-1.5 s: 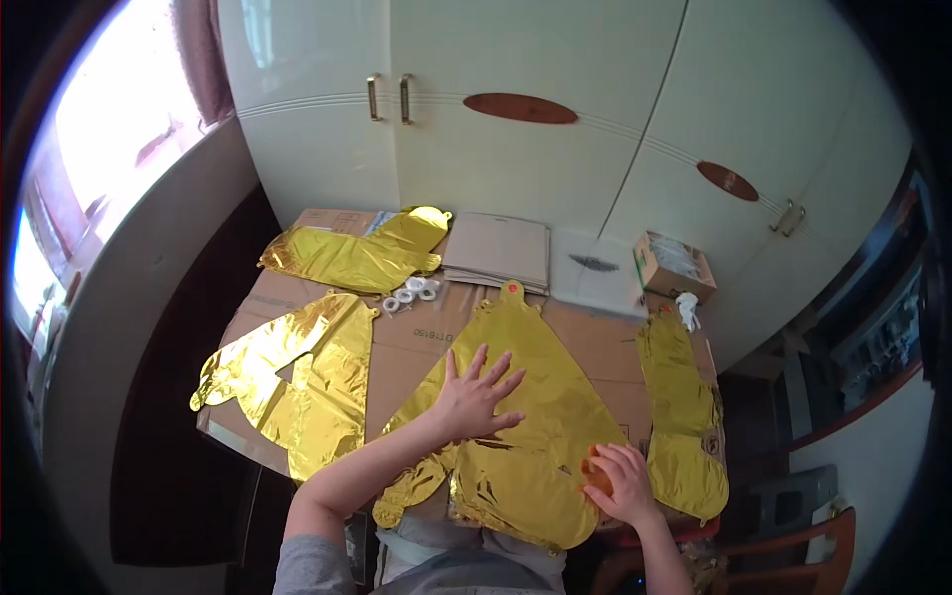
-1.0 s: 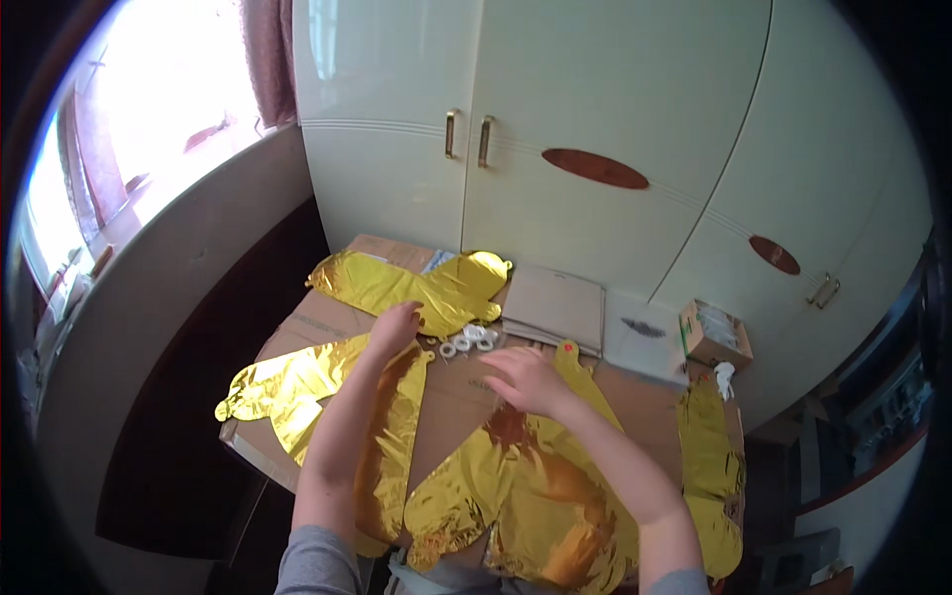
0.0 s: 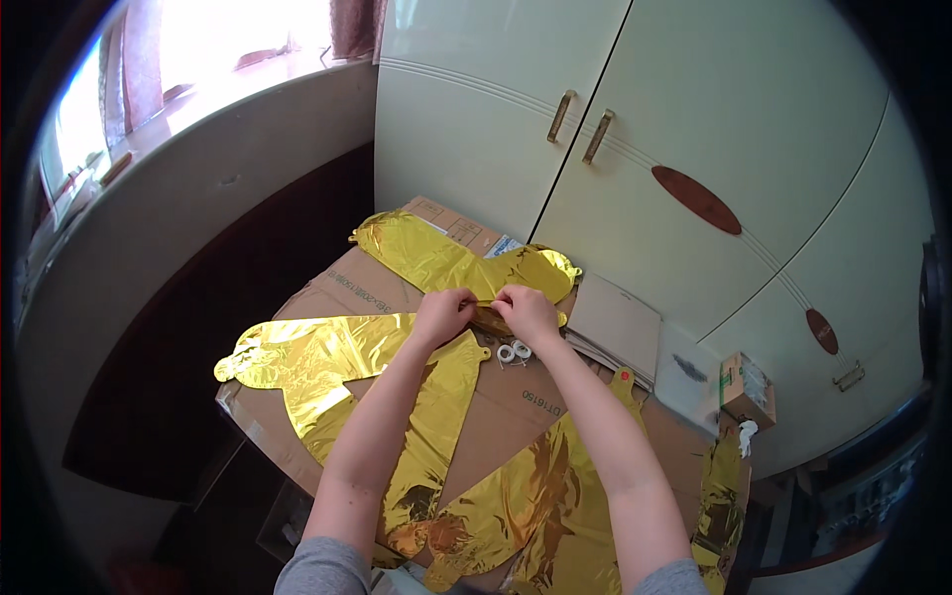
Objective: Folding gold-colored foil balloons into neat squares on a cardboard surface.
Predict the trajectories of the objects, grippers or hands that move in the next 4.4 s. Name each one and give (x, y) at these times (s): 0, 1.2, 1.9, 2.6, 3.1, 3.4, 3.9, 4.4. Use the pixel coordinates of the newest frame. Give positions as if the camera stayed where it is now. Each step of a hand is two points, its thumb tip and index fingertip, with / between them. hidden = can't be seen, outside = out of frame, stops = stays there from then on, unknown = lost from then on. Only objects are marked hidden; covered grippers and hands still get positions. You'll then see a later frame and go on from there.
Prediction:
branched gold foil letter balloon: (466, 271) (465, 273) (467, 272) (465, 266) (467, 264) (471, 245) (479, 289) (665, 362)
left hand: (473, 305)/(472, 302) (471, 301)/(469, 299) (476, 308)/(472, 305) (475, 297)/(469, 301) (452, 277)/(454, 270) (443, 247)/(455, 229) (475, 239)/(482, 231) (561, 357)/(562, 334)
right hand: (493, 304)/(501, 302) (488, 319)/(494, 311) (487, 314)/(495, 306) (488, 327)/(490, 312) (490, 319)/(520, 280) (493, 315)/(543, 265) (452, 381)/(517, 307) (760, 384)/(774, 365)

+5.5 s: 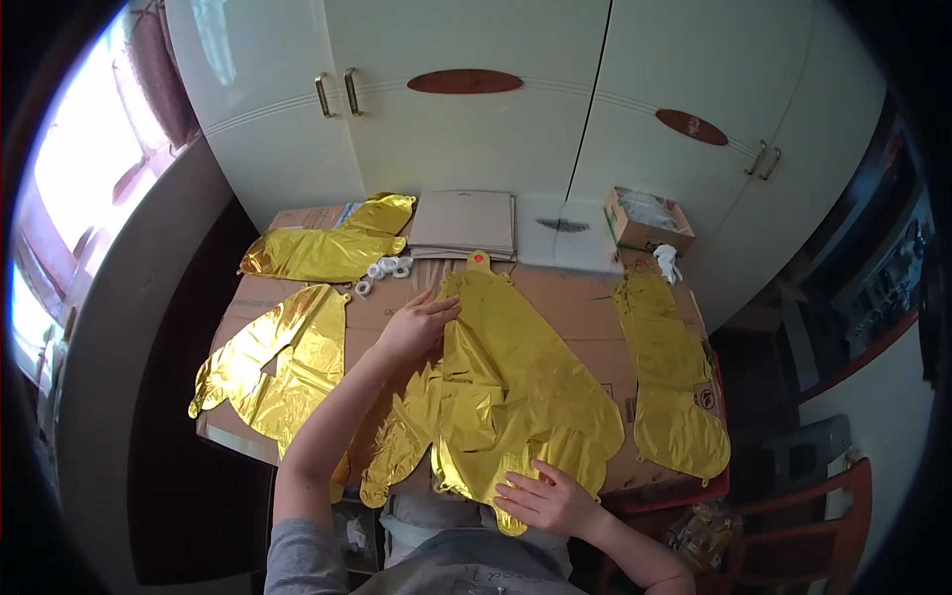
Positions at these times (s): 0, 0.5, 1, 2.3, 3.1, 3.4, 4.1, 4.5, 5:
left hand: (439, 330)/(456, 310) (445, 331)/(459, 299) (459, 350)/(465, 318) unknown
right hand: (518, 506)/(498, 499) (520, 506)/(502, 496) (523, 504)/(510, 495) (526, 516)/(509, 503) (547, 359)/(560, 344) (543, 376)/(563, 379) (532, 385)/(523, 363) (523, 390)/(519, 363) (517, 406)/(516, 340)

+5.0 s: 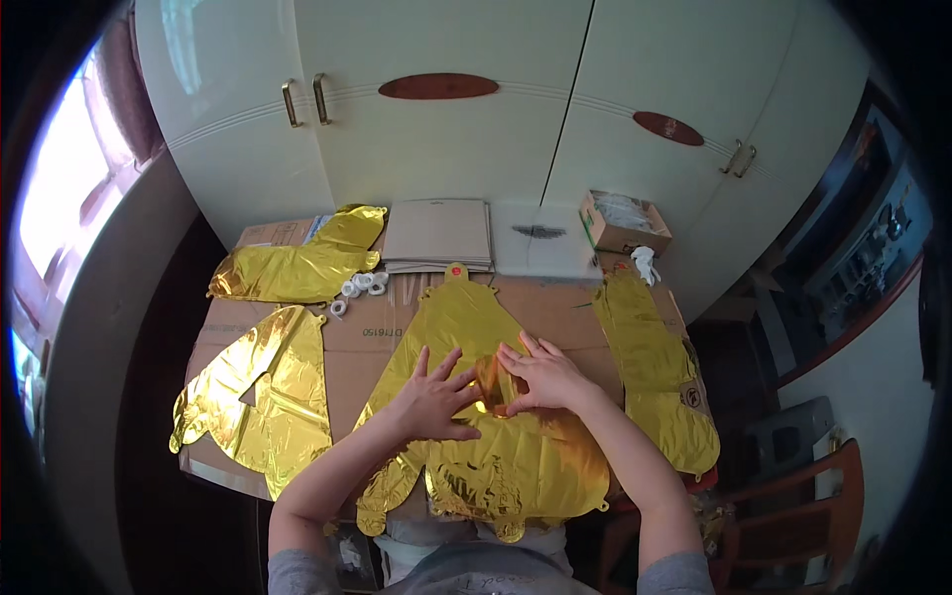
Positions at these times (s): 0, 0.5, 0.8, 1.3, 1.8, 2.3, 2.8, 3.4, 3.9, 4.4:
left hand: (475, 431)/(480, 388) (496, 420)/(509, 393) (494, 405)/(509, 369) unknown
right hand: (507, 418)/(500, 350) (510, 419)/(499, 350) (509, 424)/(502, 343) (588, 459)/(608, 428) (590, 511)/(585, 510) (473, 516)/(476, 510) (463, 517)/(465, 510) (464, 521)/(461, 509) (518, 475)/(520, 454) (519, 495)/(523, 440)

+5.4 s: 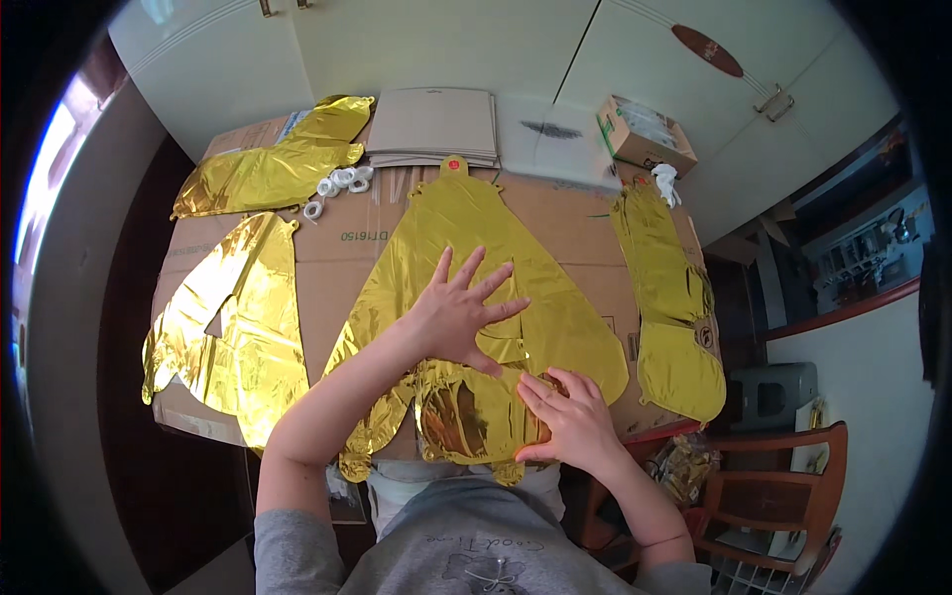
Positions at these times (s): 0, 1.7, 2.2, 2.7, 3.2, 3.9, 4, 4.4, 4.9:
right hand: (520, 458)/(522, 389) (499, 474)/(502, 464) (518, 430)/(519, 405) (518, 435)/(519, 384) (519, 434)/(517, 392) (520, 460)/(516, 456) (519, 464)/(516, 457) (525, 410)/(527, 389) (520, 405)/(527, 372)

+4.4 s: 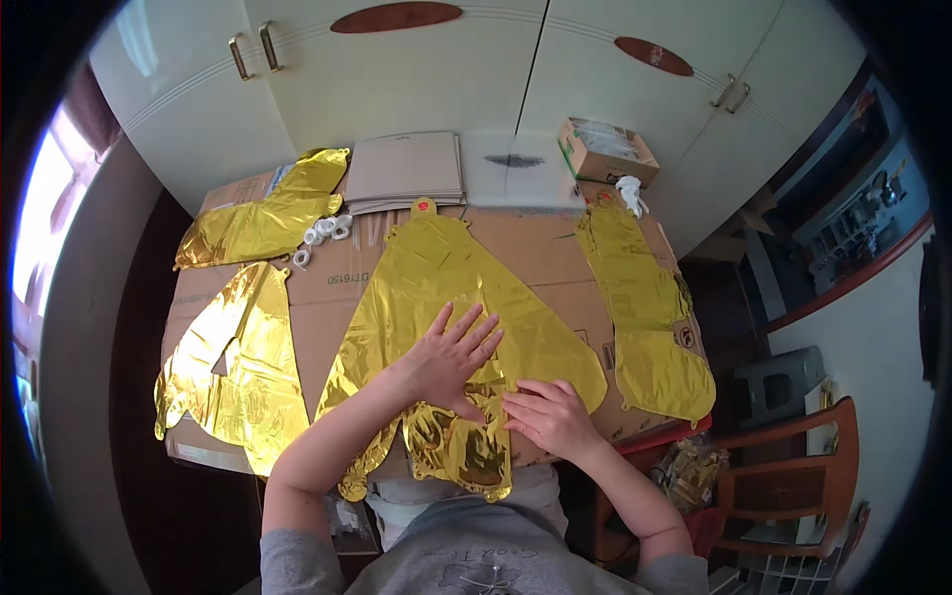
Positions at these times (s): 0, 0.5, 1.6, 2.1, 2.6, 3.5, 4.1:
right hand: (508, 426)/(508, 406) (504, 422)/(507, 390) (506, 417)/(514, 365) (510, 414)/(524, 364) (575, 391)/(597, 358) (591, 408)/(605, 371) (447, 443)/(445, 409)

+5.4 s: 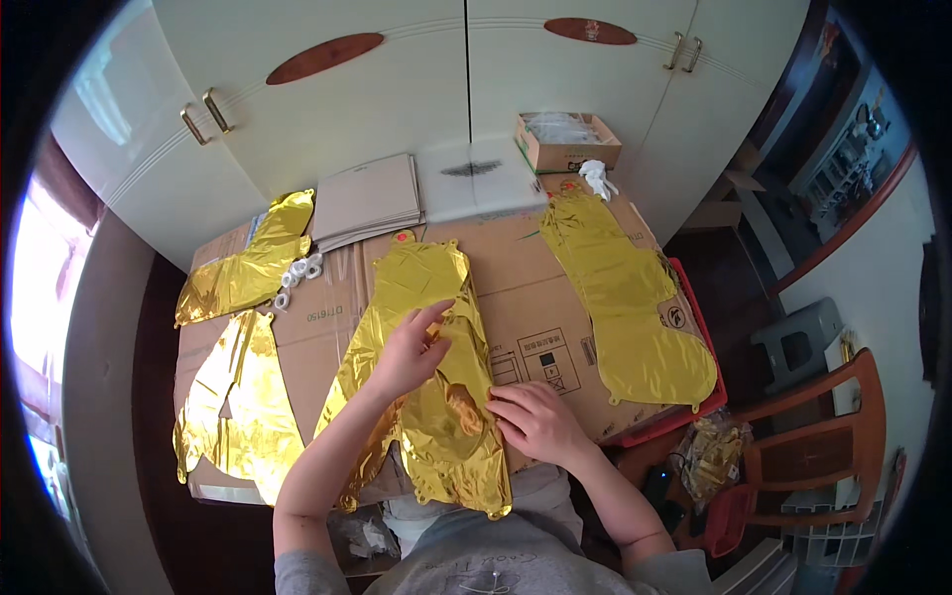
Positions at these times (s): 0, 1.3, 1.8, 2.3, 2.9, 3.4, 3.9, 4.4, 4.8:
left hand: (448, 347)/(446, 303) (472, 286)/(459, 288) (466, 283)/(455, 277) (464, 272)/(458, 264) (484, 332)/(465, 268) (485, 357)/(461, 266) unknown
right hand: (500, 423)/(489, 402) (508, 422)/(501, 413) (507, 422)/(504, 416) (509, 422)/(507, 418) (511, 424)/(509, 418) (516, 346)/(499, 335) (498, 323)/(476, 319) (523, 356)/(489, 358) (531, 390)/(501, 392)

